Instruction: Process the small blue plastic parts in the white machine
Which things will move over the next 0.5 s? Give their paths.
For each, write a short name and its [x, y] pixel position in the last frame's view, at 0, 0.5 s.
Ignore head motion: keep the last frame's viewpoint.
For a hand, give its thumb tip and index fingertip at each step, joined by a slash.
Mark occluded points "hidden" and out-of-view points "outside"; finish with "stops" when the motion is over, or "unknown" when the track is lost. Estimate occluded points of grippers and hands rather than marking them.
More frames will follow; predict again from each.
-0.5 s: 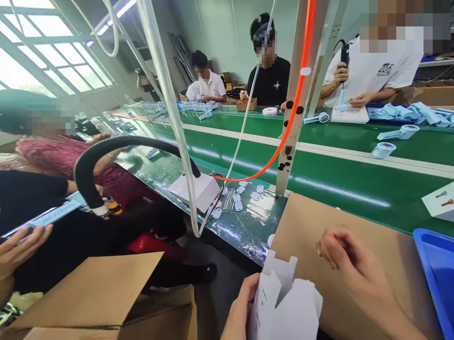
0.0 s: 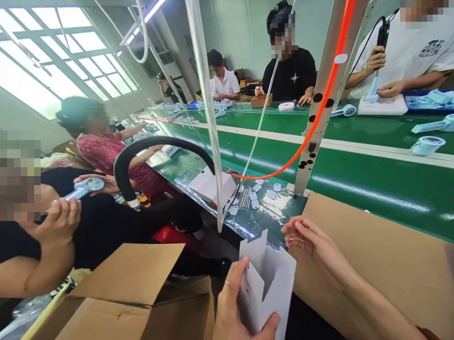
white cardboard packaging box: [266, 283] [247, 244]
left hand: [267, 315]/[241, 268] [254, 246]/[212, 219]
right hand: [293, 221]/[285, 231] [301, 255]/[280, 255]

